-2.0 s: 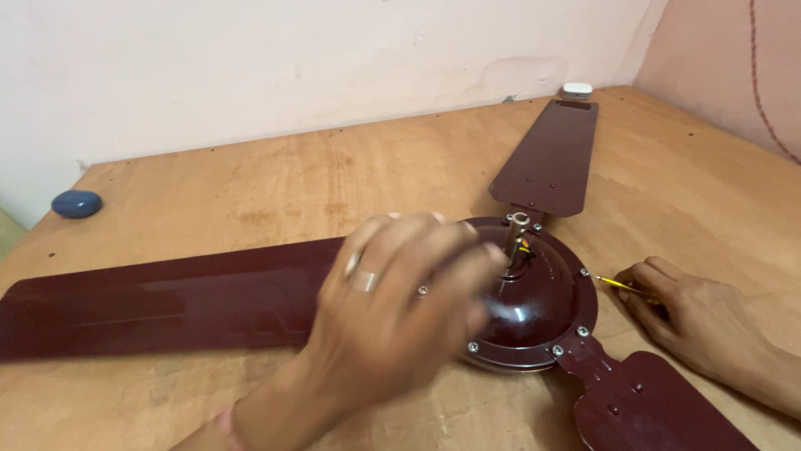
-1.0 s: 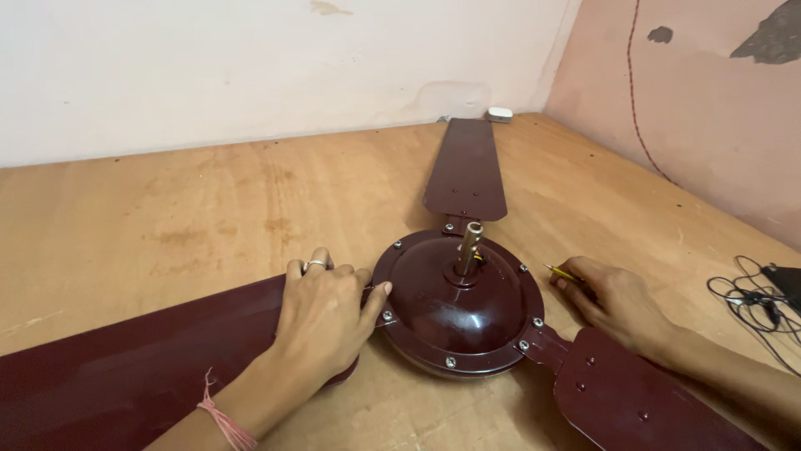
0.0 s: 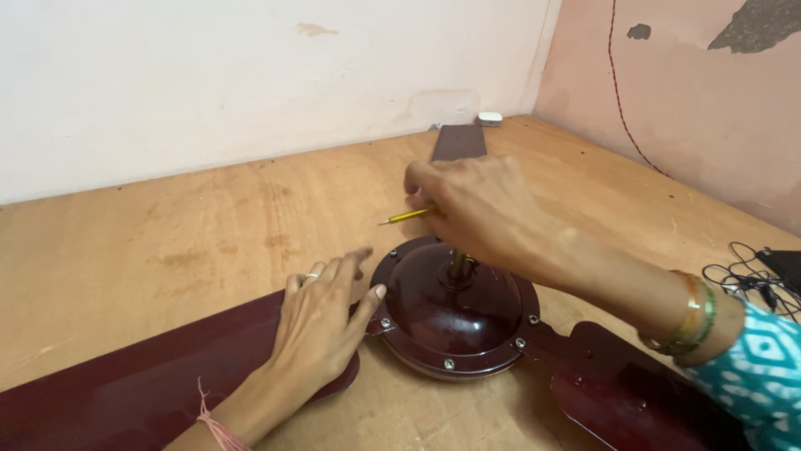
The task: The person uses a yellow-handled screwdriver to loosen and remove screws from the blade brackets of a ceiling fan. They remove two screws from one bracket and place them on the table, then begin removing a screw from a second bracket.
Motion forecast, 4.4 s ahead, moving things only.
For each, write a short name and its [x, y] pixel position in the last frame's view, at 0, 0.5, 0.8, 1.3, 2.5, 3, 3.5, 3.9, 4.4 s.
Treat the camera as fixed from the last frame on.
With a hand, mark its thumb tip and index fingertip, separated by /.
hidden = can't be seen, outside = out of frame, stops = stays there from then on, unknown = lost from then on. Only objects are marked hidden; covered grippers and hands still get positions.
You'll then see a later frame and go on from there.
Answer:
yellow-handled screwdriver: [423, 212] [402, 235] [394, 241] [377, 232] [389, 238] stops
left hand: [378, 288]/[364, 255] [374, 268]/[361, 228] [378, 259]/[365, 249] [345, 237]/[353, 255] [373, 259]/[372, 269] [373, 258]/[370, 270] [379, 263]/[375, 268] stops
right hand: [423, 213]/[422, 193] [393, 252]/[399, 236] [385, 259]/[393, 248] [375, 220]/[397, 233] [382, 218]/[386, 184] [385, 213]/[384, 175] [383, 221]/[382, 174] stops

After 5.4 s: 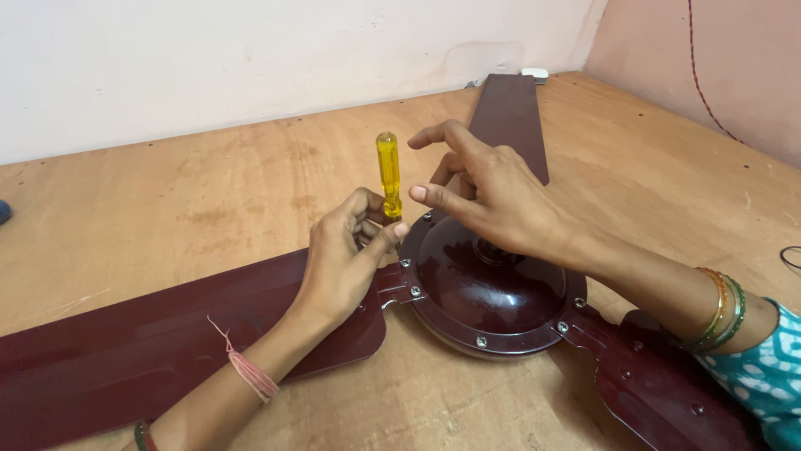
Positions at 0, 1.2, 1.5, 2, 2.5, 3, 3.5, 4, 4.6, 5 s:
yellow-handled screwdriver: [392, 198] [409, 194] stops
left hand: [409, 223]/[395, 217] [419, 221]/[412, 215] [422, 222]/[414, 215] [422, 212]/[416, 210] [422, 211]/[413, 220] [415, 208]/[417, 214] [413, 212]/[416, 213] [419, 217]/[416, 214] [414, 212]/[415, 210] [414, 210]/[420, 216]
right hand: [414, 190]/[421, 143] [391, 163]/[392, 140] [390, 166]/[390, 144] [389, 172]/[383, 149] [389, 165]/[381, 141] [390, 170]/[390, 155] [389, 183]/[388, 149] [393, 189]/[394, 151] [398, 186]/[387, 147] [393, 185]/[393, 150]

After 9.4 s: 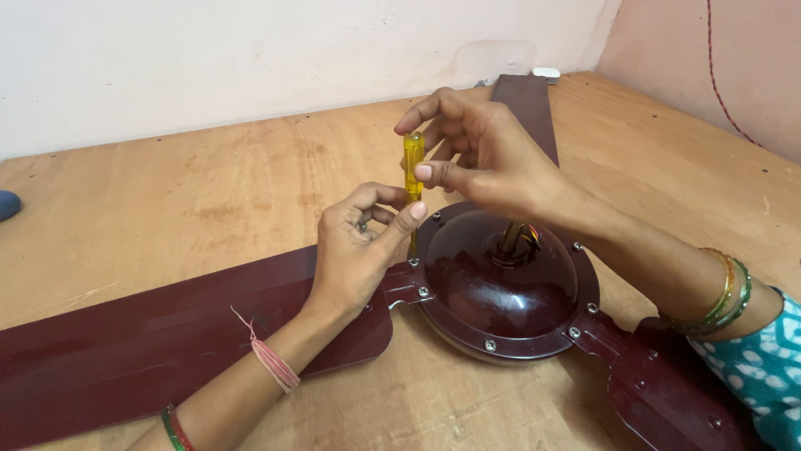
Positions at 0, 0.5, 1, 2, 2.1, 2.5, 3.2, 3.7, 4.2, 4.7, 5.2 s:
left hand: [421, 208]/[414, 206] [426, 213]/[421, 208] [434, 221]/[403, 219] [429, 216]/[406, 212] [431, 217]/[404, 212] [419, 203]/[421, 204] [426, 210]/[417, 206] [420, 210]/[425, 206] [421, 209]/[423, 204] [426, 212]/[416, 209] [426, 212]/[407, 214]
right hand: [415, 175]/[400, 132] [412, 180]/[401, 138] [408, 189]/[413, 158] [411, 193]/[405, 141] [410, 192]/[406, 144] [416, 182]/[400, 141] [408, 188]/[403, 146] [418, 180]/[402, 124] [424, 175]/[404, 124] [418, 182]/[397, 135] [415, 181]/[408, 143]

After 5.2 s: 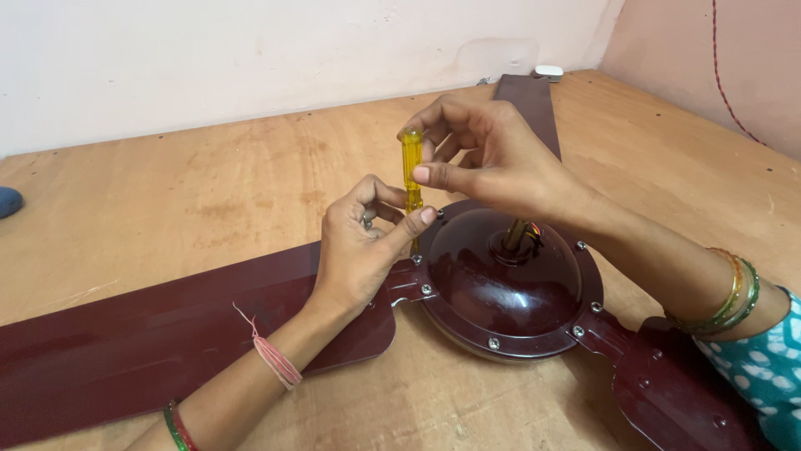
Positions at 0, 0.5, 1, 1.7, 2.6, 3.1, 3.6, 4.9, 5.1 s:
left hand: [428, 210]/[409, 212] [418, 202]/[424, 204] [429, 209]/[425, 207] [420, 201]/[427, 201] [427, 213]/[415, 206] [420, 202]/[426, 201] [433, 215]/[418, 211] [432, 211]/[412, 211] [421, 201]/[425, 207]
right hand: [416, 178]/[409, 139] [416, 174]/[404, 137] [412, 183]/[405, 154] [424, 168]/[395, 130] [414, 183]/[409, 145] [420, 174]/[402, 139] [413, 185]/[406, 151] [414, 181]/[409, 152] [421, 171]/[409, 144]

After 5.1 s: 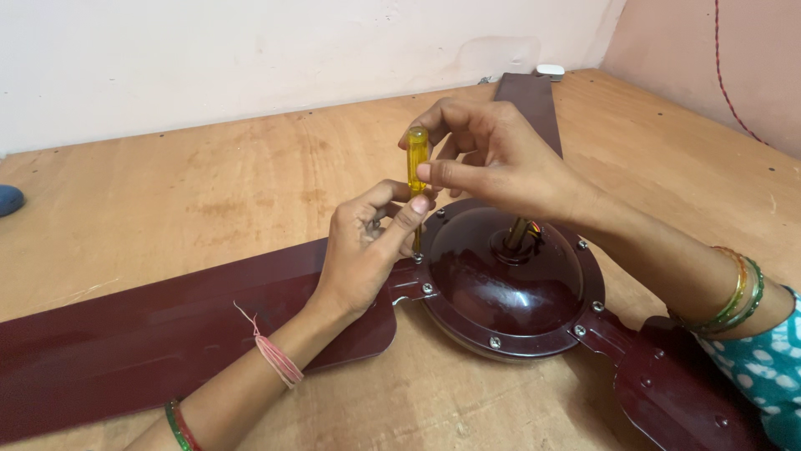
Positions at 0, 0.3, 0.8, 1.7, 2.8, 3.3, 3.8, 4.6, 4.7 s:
left hand: [423, 200]/[427, 207] [423, 200]/[427, 203] [434, 210]/[417, 211] [427, 203]/[427, 207] [432, 208]/[428, 209] [429, 206]/[431, 208] [430, 209]/[428, 208] [437, 214]/[434, 210] [437, 212]/[434, 210]
right hand: [423, 170]/[411, 144] [434, 169]/[404, 134] [413, 182]/[409, 153] [426, 174]/[397, 134] [419, 173]/[404, 138] [426, 168]/[405, 133] [422, 171]/[398, 140] stops

